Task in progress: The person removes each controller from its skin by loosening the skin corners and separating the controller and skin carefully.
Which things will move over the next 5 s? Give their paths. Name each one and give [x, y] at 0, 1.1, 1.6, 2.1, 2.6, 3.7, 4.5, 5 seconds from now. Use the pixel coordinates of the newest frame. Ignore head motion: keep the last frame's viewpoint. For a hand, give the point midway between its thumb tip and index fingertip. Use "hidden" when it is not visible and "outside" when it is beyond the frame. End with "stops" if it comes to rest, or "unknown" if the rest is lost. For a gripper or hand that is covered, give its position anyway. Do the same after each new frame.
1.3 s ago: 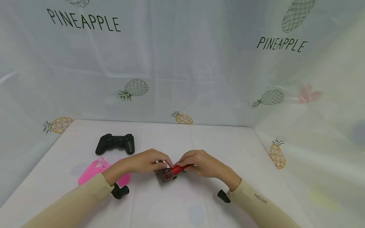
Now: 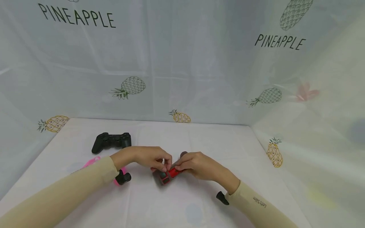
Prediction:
red game controller: [173, 171] [173, 171] [171, 167] [170, 162] stops
gray silicone controller skin: [160, 177] [160, 174] [163, 172] [167, 167] [169, 163] stops
left hand: [166, 174] [157, 167] [153, 167] [155, 160] [157, 153] [163, 158] [162, 162] [163, 161]
right hand: [179, 173] [180, 174] [177, 167] [175, 162] [174, 158] [175, 158] [174, 161] [175, 161]

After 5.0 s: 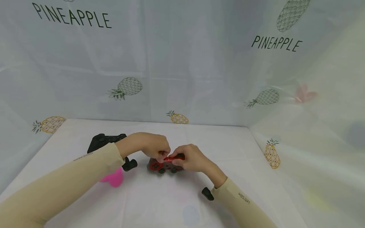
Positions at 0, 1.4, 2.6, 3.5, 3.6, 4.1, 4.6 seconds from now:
red game controller: [168, 161] [166, 159] [167, 154] [168, 150] [167, 150] [164, 153] [162, 157]
gray silicone controller skin: [167, 166] [165, 164] [166, 159] [167, 154] [167, 153] [163, 158] [162, 161]
left hand: [160, 163] [146, 166] [152, 163] [153, 157] [152, 156] [147, 158] [149, 161]
right hand: [172, 163] [171, 158] [173, 153] [174, 152] [174, 151] [171, 158] [169, 161]

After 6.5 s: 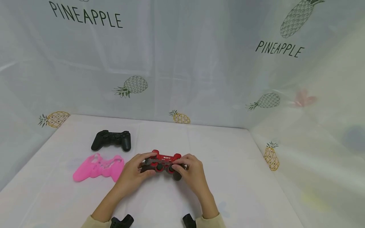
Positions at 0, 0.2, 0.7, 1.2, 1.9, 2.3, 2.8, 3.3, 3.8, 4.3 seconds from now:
gray silicone controller skin: [164, 165] [164, 165] [164, 165] [165, 165] [163, 167] [163, 167] [161, 165] [159, 166] stops
right hand: [172, 168] [173, 168] [174, 167] [174, 167] [172, 173] [173, 171] [169, 167] [165, 168] [166, 169] [165, 171]

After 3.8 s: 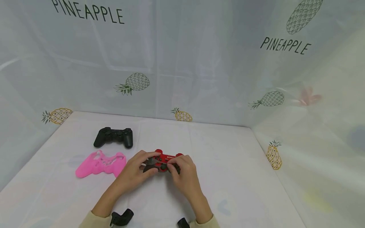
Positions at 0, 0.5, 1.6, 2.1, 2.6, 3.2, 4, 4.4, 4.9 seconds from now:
red game controller: [167, 160] [166, 160] [166, 160] [165, 159] [161, 152] [161, 149] [161, 148] [162, 150] [163, 151]
gray silicone controller skin: [160, 165] [158, 165] [157, 167] [157, 164] [160, 159] [160, 156] stops
left hand: [159, 165] [158, 165] [156, 163] [154, 161] [148, 155] [147, 153] [148, 154] [149, 159] [149, 161]
right hand: [168, 167] [166, 169] [164, 174] [165, 169] [175, 156] [174, 156] [176, 157] [176, 159] [177, 163]

